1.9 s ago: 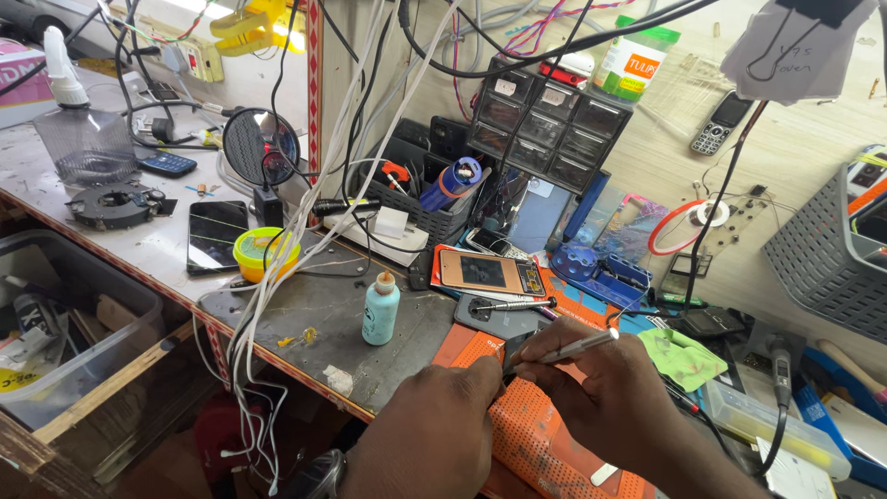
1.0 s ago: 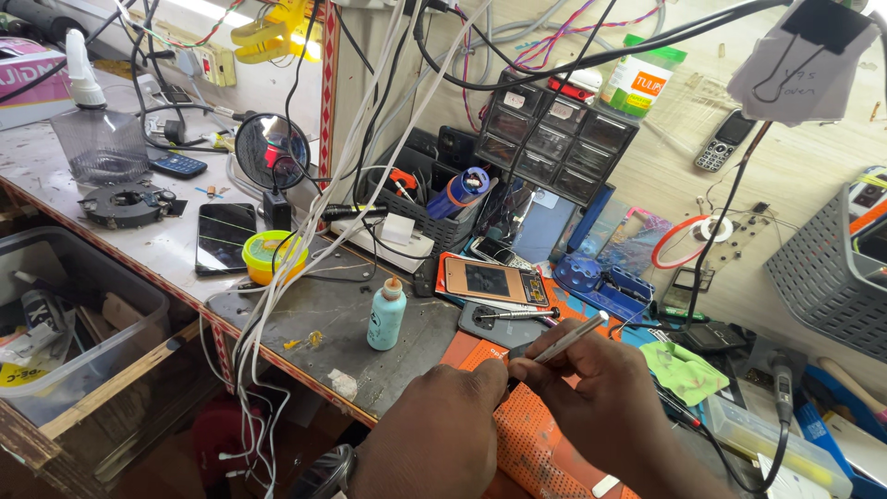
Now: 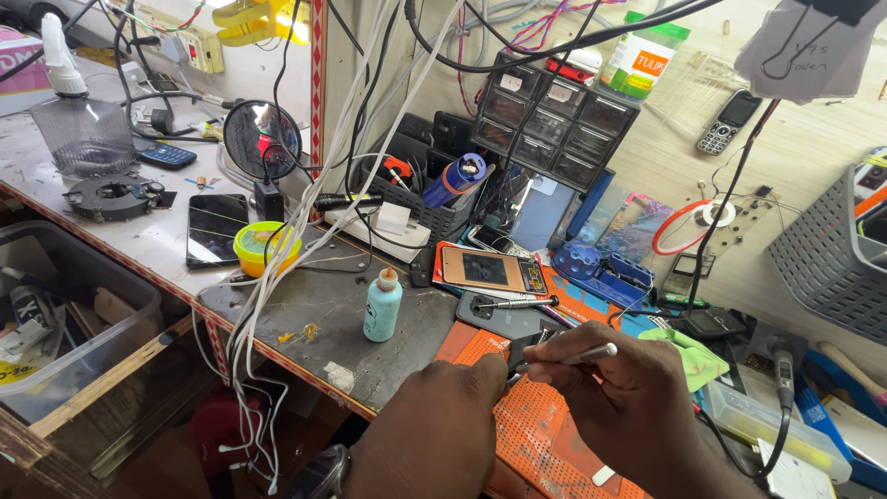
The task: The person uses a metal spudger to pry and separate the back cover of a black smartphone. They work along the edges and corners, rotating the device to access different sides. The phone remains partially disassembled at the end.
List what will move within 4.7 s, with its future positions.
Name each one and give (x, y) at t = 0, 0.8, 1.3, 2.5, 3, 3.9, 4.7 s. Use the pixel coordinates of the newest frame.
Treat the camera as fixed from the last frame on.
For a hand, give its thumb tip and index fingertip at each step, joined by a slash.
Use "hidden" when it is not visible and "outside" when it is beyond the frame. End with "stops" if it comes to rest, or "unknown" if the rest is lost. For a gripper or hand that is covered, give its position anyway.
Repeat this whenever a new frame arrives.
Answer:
round-handled silver precision knife: (568, 359) (567, 354) (561, 357) (568, 329) (562, 334) (557, 333) (555, 342)
left hand: (483, 391)/(481, 392) (482, 389)/(478, 388) (479, 388)/(489, 368) (481, 406)/(487, 380) (483, 403)/(485, 379) (483, 402)/(486, 382) (483, 394)/(490, 371)
right hand: (543, 365)/(547, 356) (545, 360)/(550, 353) (531, 357)/(546, 359) (551, 352)/(542, 342) (533, 355)/(527, 351) (531, 358)/(529, 348) (527, 350)/(530, 347)

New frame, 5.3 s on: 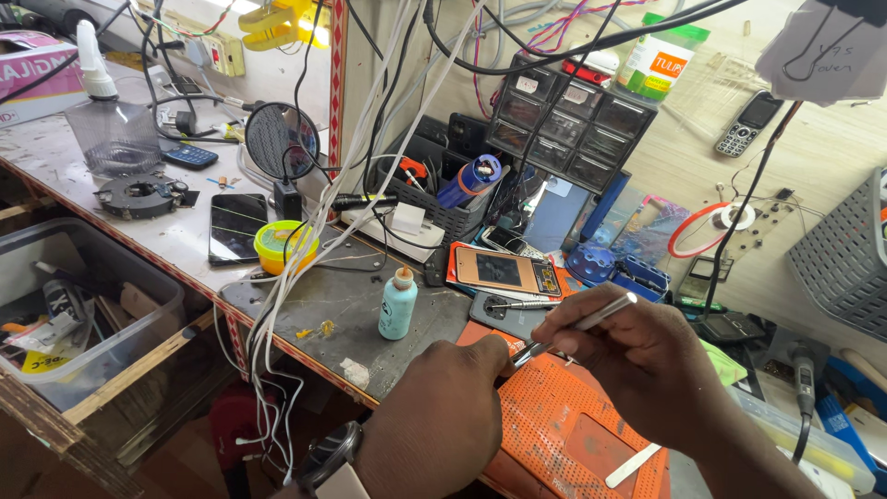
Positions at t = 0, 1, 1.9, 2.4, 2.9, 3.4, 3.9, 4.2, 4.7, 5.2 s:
black smartphone: (510, 363) (519, 366) (509, 378) (513, 377) (515, 369) (518, 378) (515, 372) (519, 374) (520, 374) (529, 376)
round-handled silver precision knife: (575, 327) (567, 336) (556, 343) (564, 346) (571, 336) (568, 355) (571, 350) (569, 342) (568, 344) (579, 342)
left hand: (493, 386)/(496, 371) (494, 405)/(500, 380) (487, 387)/(489, 334) (505, 377)/(471, 373) (497, 371)/(484, 384) (503, 378)/(479, 396) (501, 378)/(485, 393) (504, 382)/(485, 399) (501, 400)/(486, 399) (508, 396)/(501, 387)
right hand: (566, 344)/(559, 332) (545, 356)/(545, 344) (536, 348)/(546, 351) (543, 354)/(545, 351) (548, 352)/(551, 348) (545, 355)/(561, 360) (553, 374)/(541, 365) (547, 359)/(541, 359) (550, 356)/(549, 355) (549, 358)/(550, 352)

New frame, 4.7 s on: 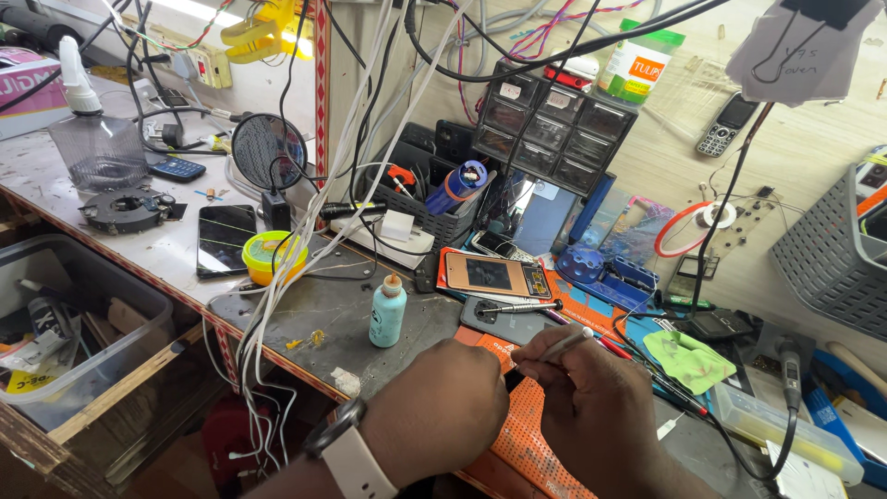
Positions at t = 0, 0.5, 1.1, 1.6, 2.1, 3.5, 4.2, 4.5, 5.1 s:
black smartphone: (511, 378) (520, 381) (530, 358) (533, 358) (535, 358) (537, 357) (526, 359) (529, 354) (519, 339)
round-handled silver precision knife: (557, 348) (570, 346) (615, 310) (637, 401) (635, 386) stops
flat metal spudger: (665, 430) (665, 430) (665, 430) (665, 430) (617, 486) (619, 401) (565, 379) (570, 389) (548, 394)
left hand: (494, 405)/(479, 404) (500, 401)/(493, 392) (495, 388)/(495, 382) (500, 394)/(492, 380) (504, 395)/(492, 387) (508, 397)/(496, 377) (501, 394)/(491, 387) (507, 398)/(494, 392) (511, 390)/(491, 390)
right hand: (540, 360)/(538, 359) (539, 362)/(540, 356) (586, 334)/(594, 310) (645, 434)/(624, 391) (643, 475)/(617, 480) (550, 401)/(550, 392) (532, 397)/(520, 387) (534, 395)/(521, 382) (534, 391)/(515, 379)

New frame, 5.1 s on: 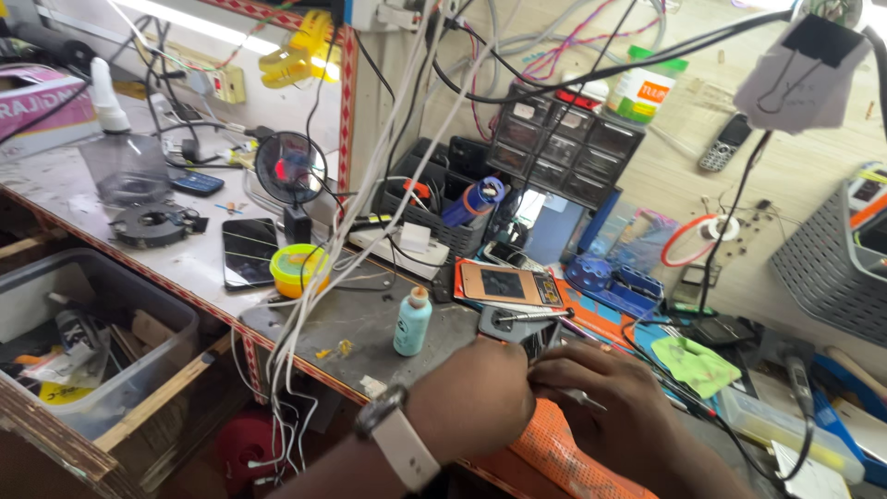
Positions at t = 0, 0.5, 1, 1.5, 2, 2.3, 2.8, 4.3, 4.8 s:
black smartphone: (536, 347) (534, 381) (542, 382) (571, 380) (567, 377) (565, 380) (553, 364) (549, 367) (562, 368)
flat metal spudger: (575, 396) (609, 426) (632, 475) (661, 482) (662, 488) (671, 486) outside outside outside
left hand: (530, 395)/(510, 395) (546, 412)/(495, 389) (587, 440)/(534, 369) (600, 434)/(572, 348) (587, 435)/(560, 349) (588, 439)/(560, 347) (576, 419)/(553, 347) (568, 413)/(547, 346) (588, 434)/(558, 344)
right hand: (553, 395)/(536, 385) (570, 400)/(566, 398) (583, 433)/(588, 416) (608, 440)/(612, 428) (609, 447)/(618, 425) (614, 449)/(612, 433) outside/(640, 496) (591, 483)/(598, 488) (591, 484)/(597, 491)

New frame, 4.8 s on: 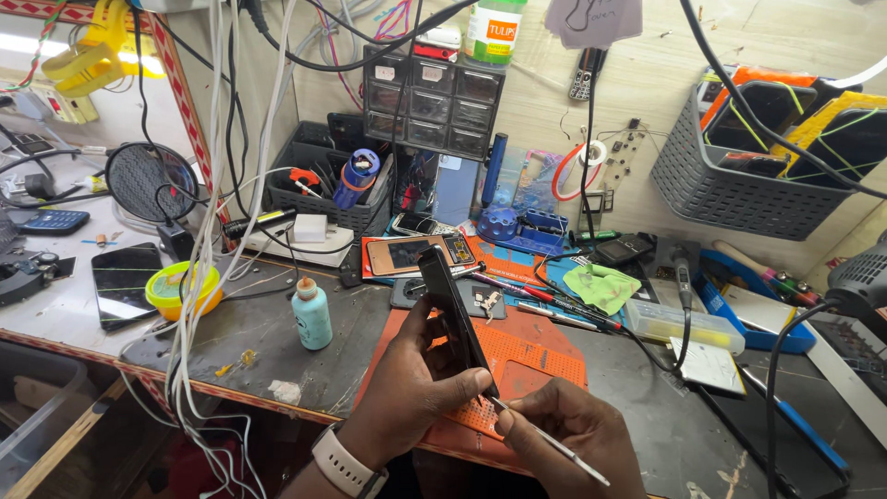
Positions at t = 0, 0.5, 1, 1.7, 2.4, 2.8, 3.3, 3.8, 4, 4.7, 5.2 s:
flat metal spudger: (552, 442) (531, 416) (520, 393) (518, 392) (534, 387) (513, 393) (532, 380) (512, 390) (512, 389) (530, 389) (496, 389)
left hand: (482, 376)/(454, 299) (477, 370)/(442, 292) (482, 372)/(447, 301) (484, 379)/(454, 303) (482, 374)/(450, 303) (489, 374)/(457, 306) (479, 374)/(464, 310) (485, 371)/(459, 307) (478, 377)/(458, 301) (479, 382)/(470, 303) (482, 377)/(469, 311)
right hand: (504, 418)/(512, 423) (529, 424)/(538, 419) (493, 378)/(489, 363) (490, 377)/(488, 359) (502, 377)/(487, 368) (492, 382)/(491, 365) (504, 375)/(492, 364) (491, 382)/(487, 368) (496, 381)/(490, 364) (504, 391)/(486, 378) (480, 391)/(478, 371)

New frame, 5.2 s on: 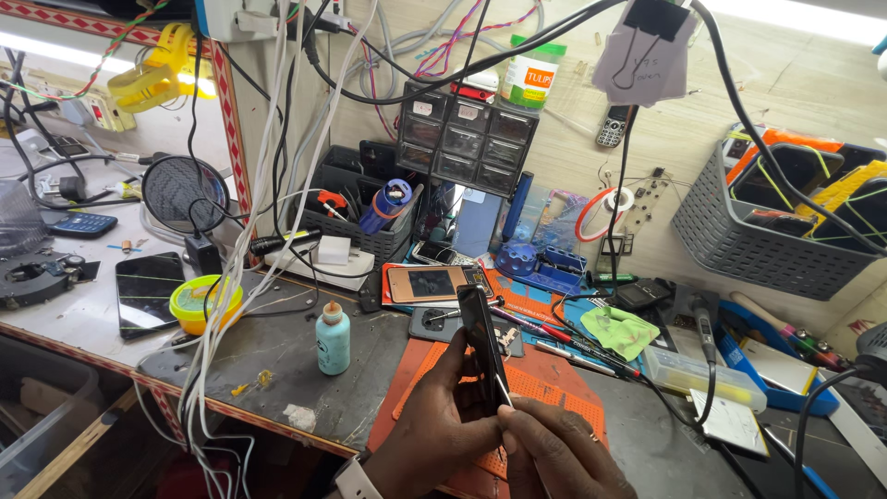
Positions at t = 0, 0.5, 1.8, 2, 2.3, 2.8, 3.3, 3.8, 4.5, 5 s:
flat metal spudger: (524, 430) (551, 426) (556, 425) (566, 424) (565, 426) (554, 435) (525, 406) (577, 416) (522, 400) (572, 406)
left hand: (512, 417)/(498, 345) (502, 418)/(499, 349) (500, 415)/(492, 347) (501, 419)/(493, 350) (501, 418)/(488, 336) (505, 404)/(495, 337) (510, 403)/(502, 346) (509, 411)/(502, 352) (509, 399)/(492, 336) (503, 409)/(502, 349)
right hand: (508, 431)/(507, 409) (529, 420)/(517, 405) (527, 410)/(516, 394) (525, 408)/(516, 394) (528, 412)/(515, 400) (530, 422)/(518, 400) (516, 426)/(517, 400) (552, 402)/(533, 382) (515, 420)/(518, 402) (559, 396)/(544, 374)

